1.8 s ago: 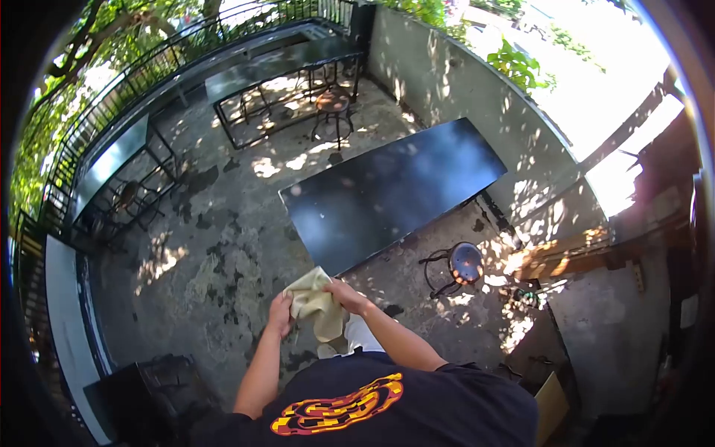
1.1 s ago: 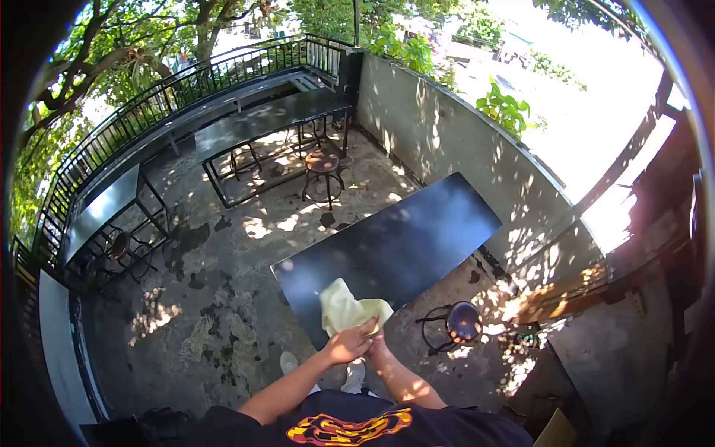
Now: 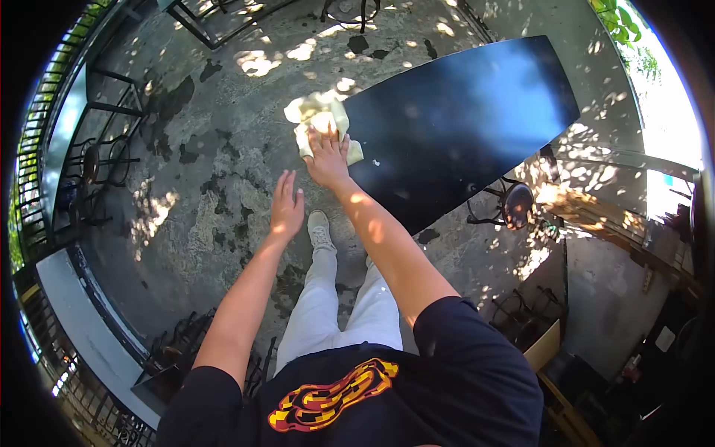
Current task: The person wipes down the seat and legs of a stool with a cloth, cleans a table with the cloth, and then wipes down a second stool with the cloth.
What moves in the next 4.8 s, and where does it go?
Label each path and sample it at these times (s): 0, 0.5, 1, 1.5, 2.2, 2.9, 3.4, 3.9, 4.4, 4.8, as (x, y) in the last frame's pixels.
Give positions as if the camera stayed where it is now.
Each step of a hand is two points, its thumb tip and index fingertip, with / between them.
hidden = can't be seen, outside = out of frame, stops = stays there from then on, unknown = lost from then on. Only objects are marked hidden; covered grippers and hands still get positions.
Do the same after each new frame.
pale yellow cloth: (321, 121) (336, 131) (388, 217) (293, 106) (378, 267) (361, 127) (413, 280) (468, 210) (467, 215) (461, 223)
left hand: (301, 191)/(295, 173) (355, 160)/(342, 125) (374, 247)/(390, 231) (283, 102)/(286, 87) (372, 273)/(381, 269) (385, 161)/(375, 143) (418, 272)/(410, 271) (470, 235)/(461, 219) (468, 247)/(464, 223) (424, 253)/(418, 236)
right hand: (308, 158)/(316, 128) (413, 170)/(425, 154) (413, 172)/(426, 156) unknown

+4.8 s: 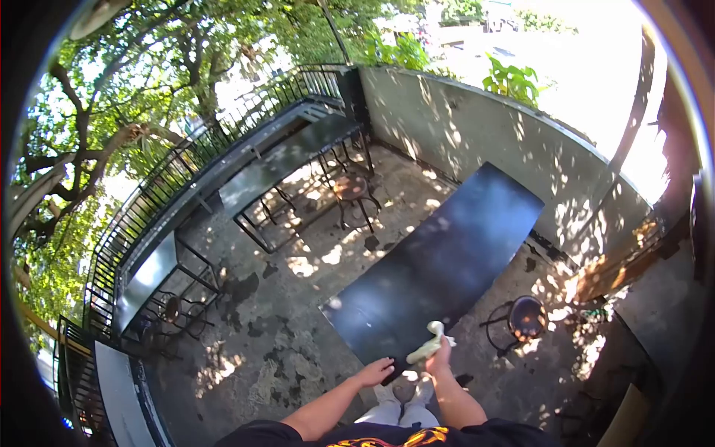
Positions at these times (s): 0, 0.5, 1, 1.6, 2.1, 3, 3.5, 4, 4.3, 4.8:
pale yellow cloth: (429, 344) (436, 317) (381, 332) (466, 259) (399, 337) (429, 316) (444, 317) (454, 302) (394, 351) (488, 244)
left hand: (394, 367)/(393, 359) (374, 356)/(374, 346) (376, 343)/(378, 337) (410, 314)/(406, 311) (412, 318)/(407, 313) (431, 330)/(425, 328) (406, 334)/(400, 332) (396, 344)/(392, 343) (401, 335)/(398, 334) (397, 323)/(393, 325)
right hand: (444, 335)/(433, 334) (416, 323)/(420, 324) (401, 324)/(385, 324) (454, 268)/(459, 268) (401, 347)/(396, 341) (426, 342)/(425, 327) (462, 319)/(455, 307) (444, 320)/(453, 306) (401, 356)/(401, 353) (491, 239)/(488, 238)

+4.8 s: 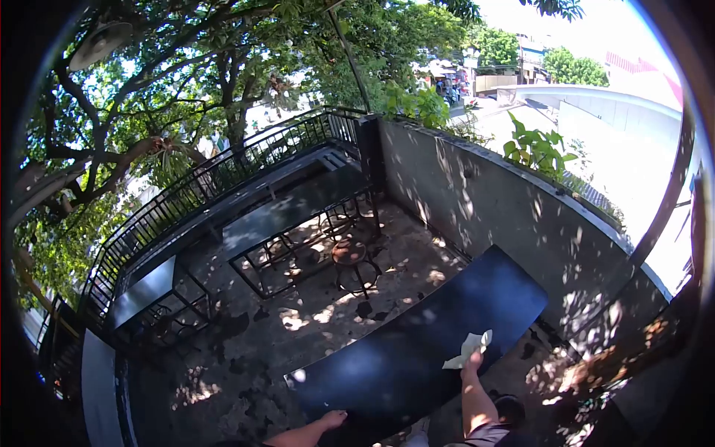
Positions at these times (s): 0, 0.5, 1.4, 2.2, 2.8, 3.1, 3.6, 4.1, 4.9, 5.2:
pale yellow cloth: (469, 350) (408, 355) (361, 359) (457, 328) (446, 304) (362, 361) (516, 275) (433, 372) (499, 278) (439, 293)
left hand: (350, 413)/(348, 411) (397, 395)/(395, 391) (354, 431)/(353, 429) (386, 397)/(377, 389) (425, 367)/(395, 349) (421, 372)/(396, 353) (426, 368)/(396, 346) (411, 350)/(394, 348) (470, 338)/(450, 315) (470, 340)/(452, 319)
right hand: (473, 345)/(471, 342) (398, 375)/(402, 360) (351, 374)/(351, 364) (464, 331)/(460, 331) (427, 313)/(434, 311) (369, 366)/(363, 365) (504, 283)/(508, 279) (443, 385)/(433, 374) (491, 287)/(490, 283) (454, 305)/(447, 300)

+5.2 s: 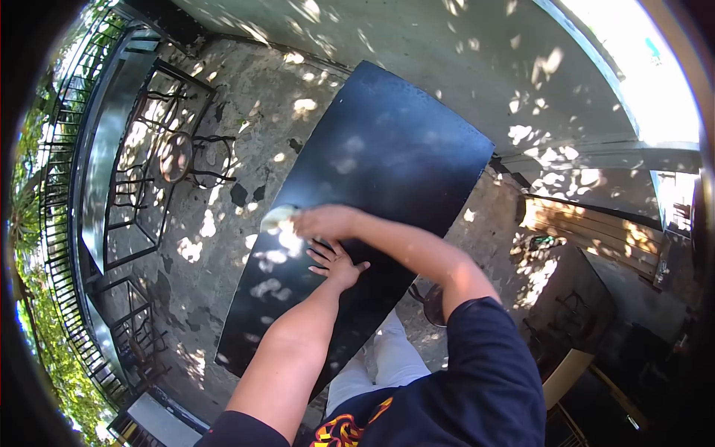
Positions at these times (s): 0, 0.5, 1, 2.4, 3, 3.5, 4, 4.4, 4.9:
pale yellow cloth: (280, 221) (383, 87) (340, 98) (396, 214) (458, 167) (333, 359) (312, 446) outside outside
left hand: (367, 264)/(326, 236) (365, 262)/(319, 231) (365, 262)/(320, 231) (365, 264)/(320, 232) (366, 263)/(319, 233) (322, 315)/(322, 298) (303, 446)/(310, 434) outside outside
right hand: (315, 230)/(299, 227) (377, 115)/(375, 97) (359, 113)/(353, 107) (414, 235)/(407, 216) (457, 190)/(458, 174) (335, 370)/(334, 365) outside/(306, 442) outside outside

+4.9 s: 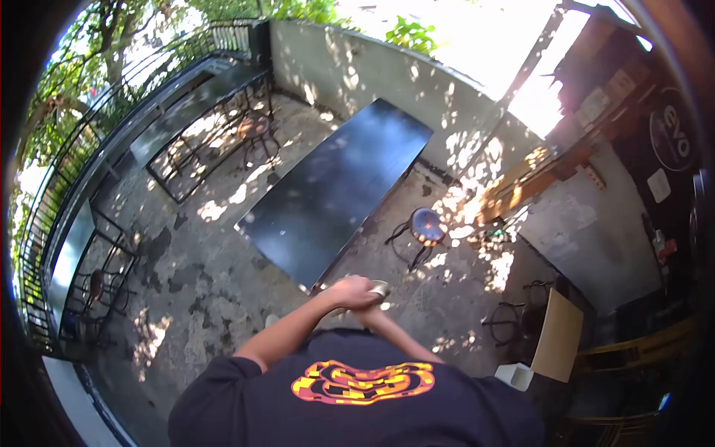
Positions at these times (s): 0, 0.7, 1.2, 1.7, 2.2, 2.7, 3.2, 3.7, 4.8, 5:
pale yellow cloth: (377, 291) (201, 233) (208, 195) (206, 159) (182, 127) (222, 130) (277, 114) hidden (203, 123) (197, 135)
left hand: (373, 292)/(368, 291) (188, 257)/(195, 255) (194, 180)/(197, 186) (196, 142)/(202, 139) (177, 138)/(185, 135) (188, 101)/(190, 105) (220, 34)/(221, 37) (236, 31)/(243, 27) (206, 122)/(206, 124) (200, 128)/(199, 131)
right hand: (345, 301)/(345, 298) (212, 226)/(208, 224) (218, 198)/(212, 199) (219, 173)/(226, 174) (189, 130)/(188, 129) (224, 125)/(222, 125) (272, 114)/(276, 116) (266, 130)/(269, 130) (259, 10)/(259, 10) (259, 12)/(260, 12)

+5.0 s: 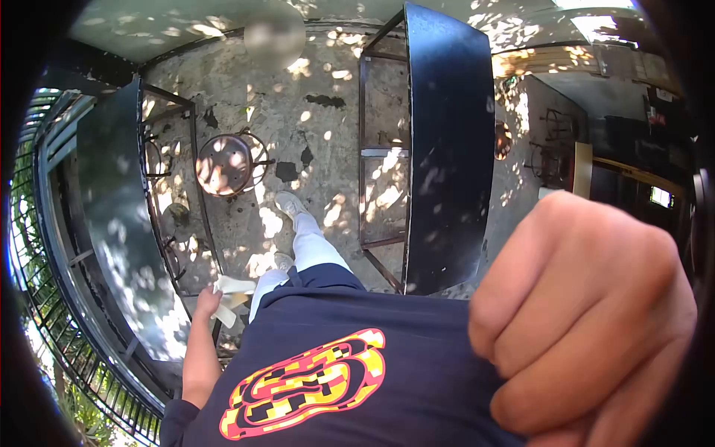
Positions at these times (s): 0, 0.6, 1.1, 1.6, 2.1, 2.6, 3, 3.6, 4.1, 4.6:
pale yellow cloth: (230, 297) (236, 281) (245, 287) (240, 226) (247, 239) (244, 189) (283, 183) (258, 155) (256, 313) (299, 341)
round brown stool with metal legs: (226, 164) (226, 164) (226, 164) (226, 164) (226, 164) (226, 164) (224, 165) (249, 178) (265, 268) (309, 354)
left hand: (219, 289)/(215, 288) (229, 289)/(227, 288) (239, 292)/(236, 290) (258, 240)/(251, 234) (238, 251)/(237, 243) (251, 211)/(255, 205) (213, 184)/(210, 193) (247, 180)/(250, 184) (229, 295)/(244, 283) (279, 386)/(283, 363)
right hand: (539, 444)/(543, 435) (487, 387)/(445, 391) (352, 180)/(310, 175) (266, 198)/(274, 205) (300, 249)/(318, 241) (249, 193)/(246, 202) (299, 191)/(291, 191) (268, 181)/(268, 164) (281, 332)/(266, 316) (305, 357)/(293, 338)

